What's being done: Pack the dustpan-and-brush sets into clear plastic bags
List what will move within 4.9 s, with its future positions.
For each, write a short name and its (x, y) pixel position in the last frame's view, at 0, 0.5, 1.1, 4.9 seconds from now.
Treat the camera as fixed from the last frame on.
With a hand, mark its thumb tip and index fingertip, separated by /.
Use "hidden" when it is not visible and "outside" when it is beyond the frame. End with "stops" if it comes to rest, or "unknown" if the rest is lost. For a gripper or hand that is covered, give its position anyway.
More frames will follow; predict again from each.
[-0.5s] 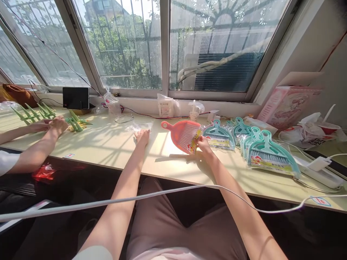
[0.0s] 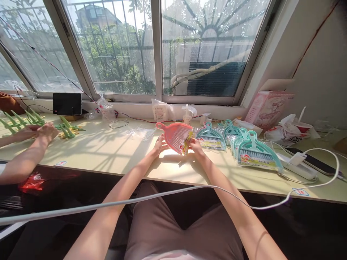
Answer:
pink dustpan-and-brush set: (169, 134) (160, 129) (164, 128) (164, 149)

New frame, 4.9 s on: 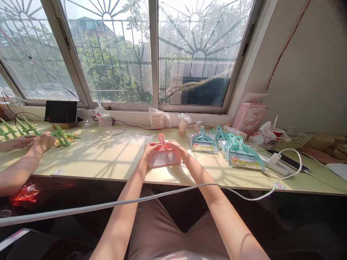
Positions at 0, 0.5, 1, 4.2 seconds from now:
pink dustpan-and-brush set: (164, 155) (164, 155) (166, 153) (169, 142)
left hand: (164, 145)/(160, 145) (165, 145)/(161, 145) (165, 144)/(161, 143) (160, 139)/(155, 135)

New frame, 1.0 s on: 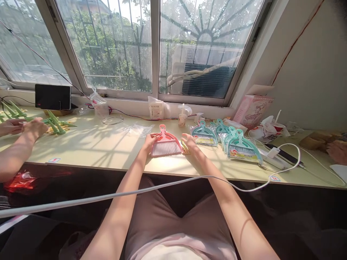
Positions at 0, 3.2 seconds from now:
pink dustpan-and-brush set: (165, 144) (168, 134)
left hand: (165, 136)/(160, 135) (159, 130)/(154, 126)

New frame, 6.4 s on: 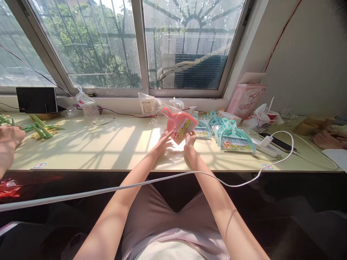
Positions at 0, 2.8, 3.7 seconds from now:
left hand: (175, 131)/(176, 129) (174, 133)/(171, 125) (182, 138)/(182, 133)

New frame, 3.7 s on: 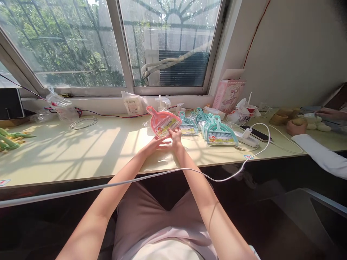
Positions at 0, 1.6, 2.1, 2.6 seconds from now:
pink dustpan-and-brush set: (164, 123) (150, 132) (153, 131) (158, 128)
clear plastic bag: (163, 124) (150, 134) (153, 132) (157, 130)
colorful paper label: (167, 128) (151, 137) (155, 137) (159, 134)
left hand: (169, 137)/(169, 131) (145, 137)/(145, 134) (149, 140)/(149, 138) (154, 138)/(150, 127)
right hand: (167, 126)/(172, 125) (162, 129)/(164, 130) unknown

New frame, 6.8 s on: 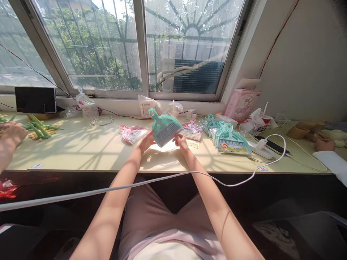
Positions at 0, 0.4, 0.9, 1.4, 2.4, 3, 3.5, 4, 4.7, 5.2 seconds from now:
teal dustpan: (165, 128) (163, 133) (176, 126) (173, 128) (176, 129) (152, 121) (171, 139) (170, 135) (168, 130) (171, 132)
teal hand brush: (167, 132) (167, 135) (178, 130) (175, 132) (178, 128) (176, 133) (192, 152) (199, 149) (176, 136) (174, 135)
clear plastic bag: (160, 123) (150, 119) (143, 123) (137, 130) stops
left hand: (155, 130)/(160, 132) (136, 128)/(143, 125) (133, 126)/(136, 123) unknown
right hand: (172, 133)/(176, 137) (173, 134)/(177, 138) (183, 130)/(185, 135) (181, 130)/(183, 134) (174, 132)/(176, 131) (177, 129)/(177, 129) (187, 143)/(191, 144) (201, 142)/(200, 142) (178, 128)/(179, 129) (179, 126)/(179, 128)

